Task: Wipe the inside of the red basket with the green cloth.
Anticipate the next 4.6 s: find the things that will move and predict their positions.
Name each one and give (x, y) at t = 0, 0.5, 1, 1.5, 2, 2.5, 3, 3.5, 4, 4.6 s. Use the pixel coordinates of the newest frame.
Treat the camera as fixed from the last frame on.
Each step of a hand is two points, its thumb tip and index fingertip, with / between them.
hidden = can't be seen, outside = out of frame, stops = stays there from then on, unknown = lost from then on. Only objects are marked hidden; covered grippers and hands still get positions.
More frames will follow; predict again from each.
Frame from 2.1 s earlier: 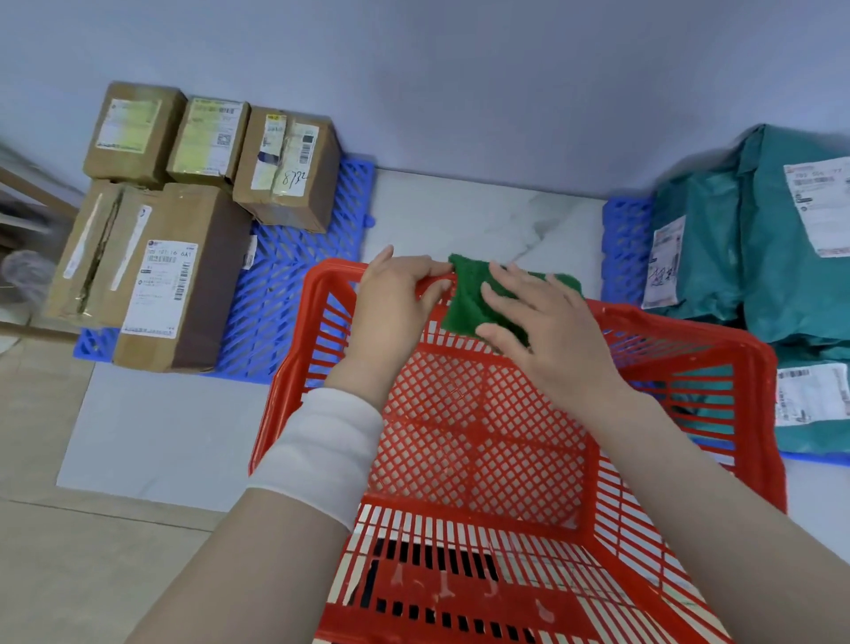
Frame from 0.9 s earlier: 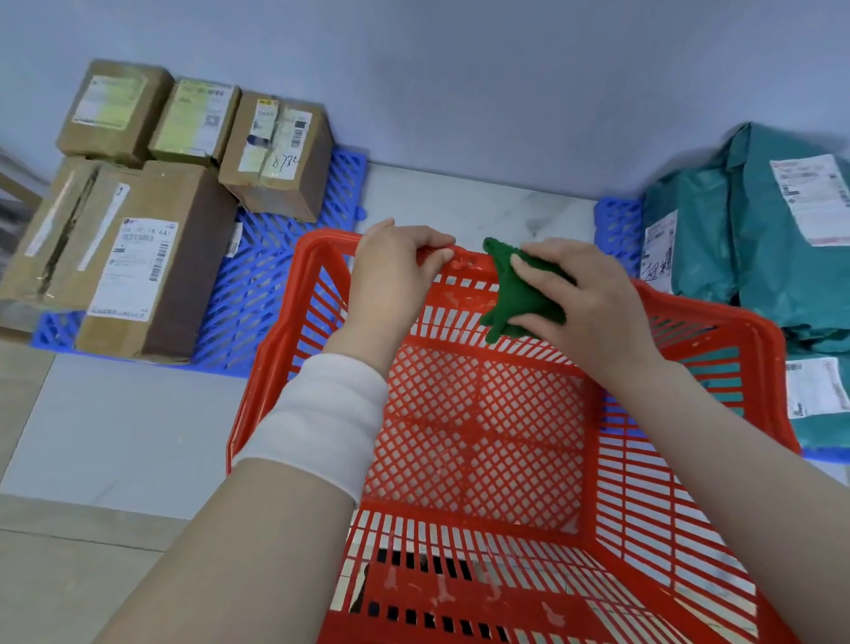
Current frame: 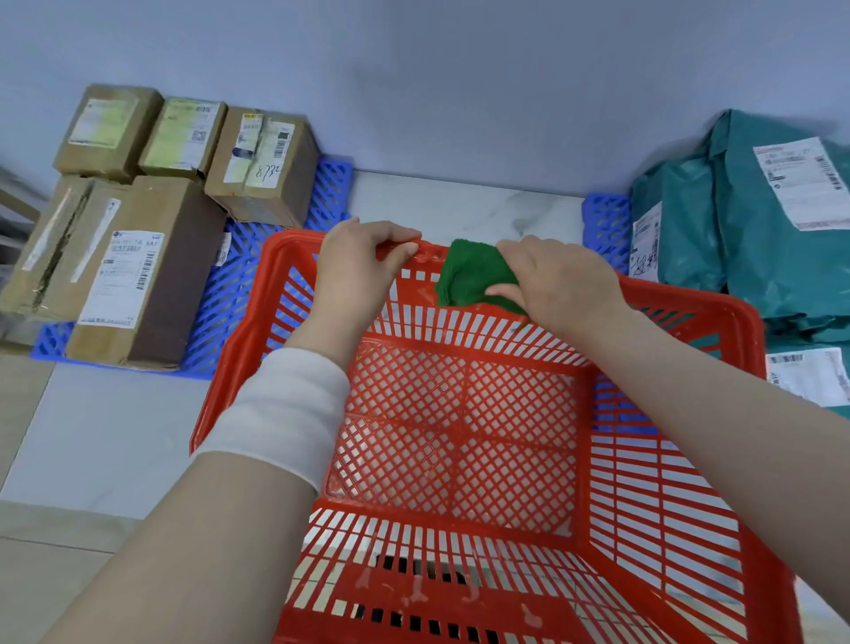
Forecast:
green cloth: (478, 275) (530, 244) (538, 222) (484, 245) (479, 236) (466, 274) (473, 283) (495, 293) (453, 291) (550, 320)
right hand: (484, 282)/(513, 259) (526, 269)/(540, 278) (532, 213)/(534, 242) (469, 232)/(501, 254) (481, 223)/(483, 256) (485, 273)/(481, 258) (479, 286)/(466, 246) (518, 267)/(517, 242) (465, 264)/(458, 239) (592, 286)/(583, 296)

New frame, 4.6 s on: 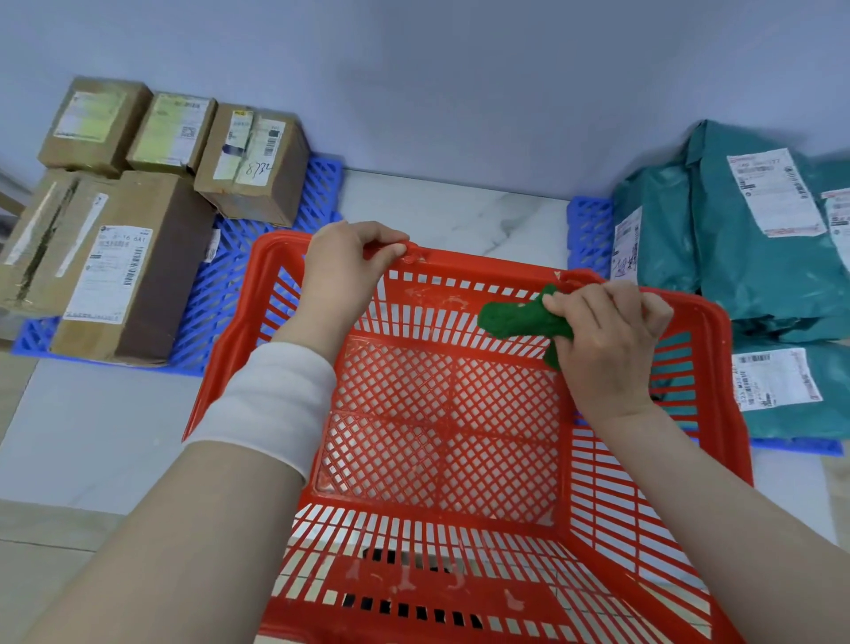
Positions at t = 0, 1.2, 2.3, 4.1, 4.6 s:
green cloth: (531, 320) (552, 351) (424, 304) hidden hidden
right hand: (571, 288)/(562, 297) (588, 343)/(596, 335) (409, 301)/(439, 299) unknown

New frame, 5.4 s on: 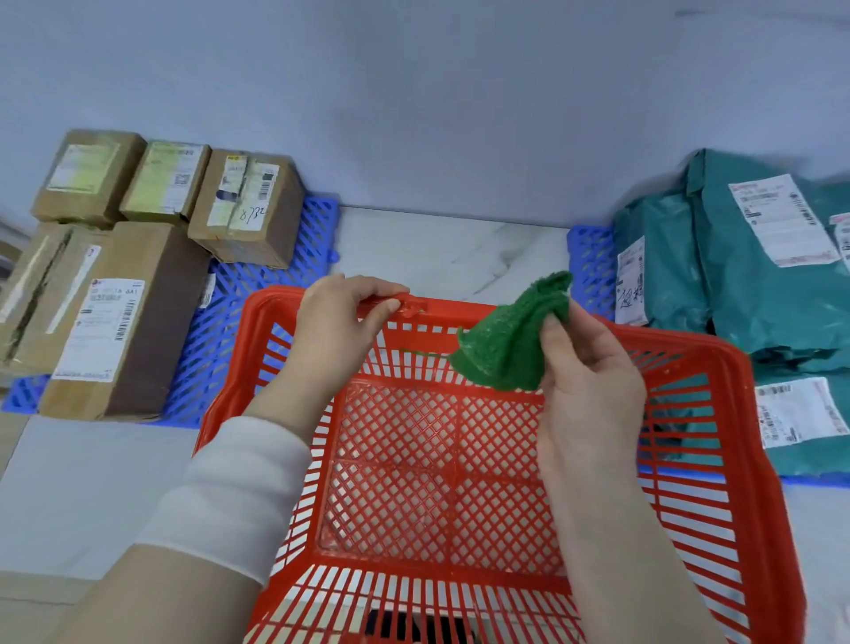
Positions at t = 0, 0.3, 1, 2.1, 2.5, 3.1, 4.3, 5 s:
green cloth: (511, 339) (466, 325) (583, 385) (394, 448) (360, 406) (364, 461) (422, 462) (493, 414)
left hand: (396, 294)/(406, 280) (396, 294)/(403, 282) (398, 295)/(405, 281) (234, 412)/(225, 353) (239, 420)/(228, 352) (243, 421)/(227, 355) (322, 423)/(335, 357) (376, 490)/(385, 431)
right hand: (538, 315)/(551, 291) (419, 333)/(422, 298) (578, 379)/(572, 373) (405, 478)/(367, 434) (340, 417)/(334, 383) (393, 475)/(354, 456) (467, 486)/(410, 453) (506, 453)/(486, 405)

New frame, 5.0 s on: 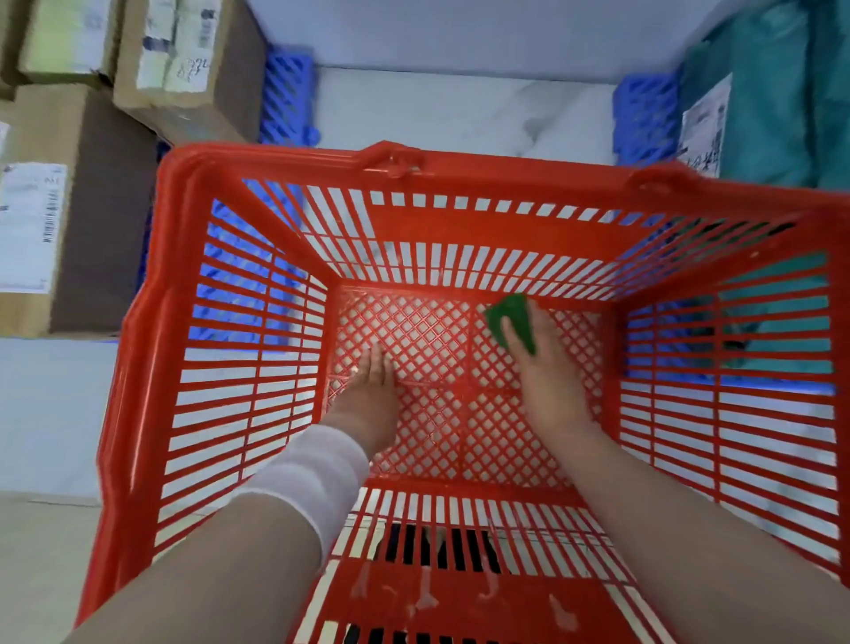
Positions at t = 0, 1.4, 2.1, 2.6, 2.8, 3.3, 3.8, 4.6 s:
green cloth: (511, 323) (463, 510) (610, 519) (625, 544) (765, 452) outside outside outside
left hand: (378, 408)/(385, 345) (372, 423)/(386, 348) (365, 418)/(386, 348) (371, 412)/(395, 345) (511, 378)/(551, 306) (773, 206)/(782, 178) (758, 210)/(768, 178) outside
right hand: (525, 366)/(504, 312) (457, 483)/(450, 479) (587, 493)/(571, 472) (617, 519)/(575, 486) (765, 463)/(710, 386) outside outside outside

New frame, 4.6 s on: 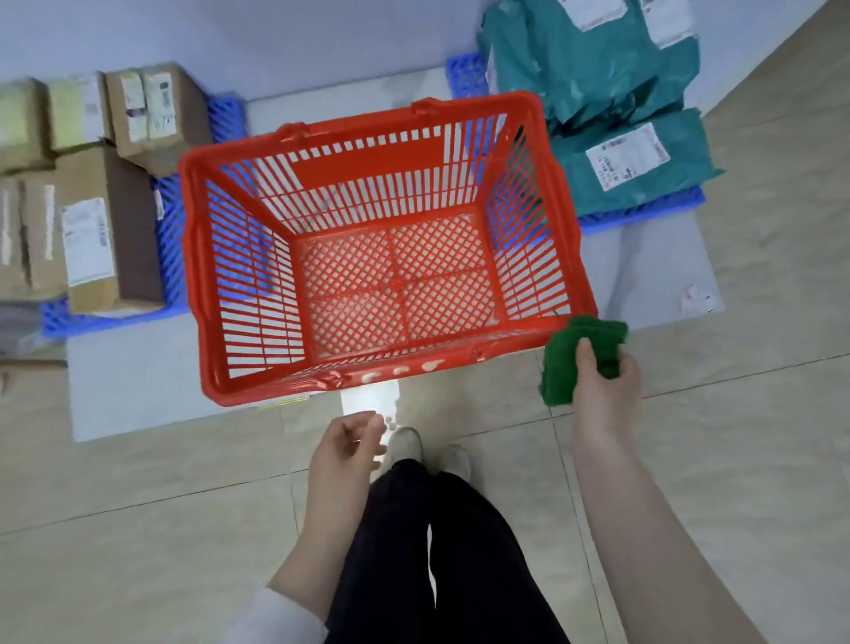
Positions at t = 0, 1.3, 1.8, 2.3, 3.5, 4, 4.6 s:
green cloth: (579, 356) (383, 374) (403, 354) (366, 372) (372, 360) (356, 364) (448, 342)
left hand: (378, 417)/(382, 418) (303, 374)/(323, 371) (303, 373)/(323, 378) (303, 372)/(319, 382) (305, 376)/(322, 385) (306, 376)/(318, 362) (309, 376)/(320, 363)
right hand: (581, 336)/(592, 338) (376, 392)/(387, 349) (386, 336)/(409, 334) (354, 392)/(372, 355) (374, 334)/(392, 359) (324, 354)/(323, 352) (440, 336)/(420, 336)

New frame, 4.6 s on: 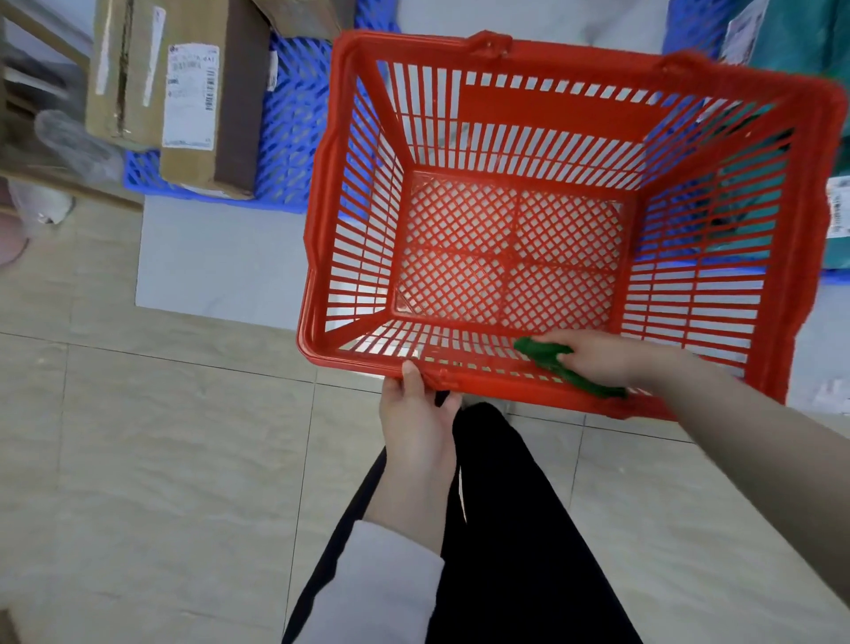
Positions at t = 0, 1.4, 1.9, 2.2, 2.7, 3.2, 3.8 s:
green cloth: (560, 363) (580, 366) (569, 372) (530, 362) (597, 372) (554, 353) (536, 363)
left hand: (411, 360)/(423, 345) (410, 356)/(421, 341) (411, 357)/(422, 345) (409, 357)/(423, 348) (409, 356)/(420, 345) (406, 354)/(418, 348) (387, 357)/(401, 346)
right hand: (557, 354)/(527, 340) (582, 355)/(545, 347) (575, 362)/(540, 354) (525, 347)/(489, 333) (607, 362)/(561, 360) (553, 339)/(524, 334) (526, 345)/(508, 341)

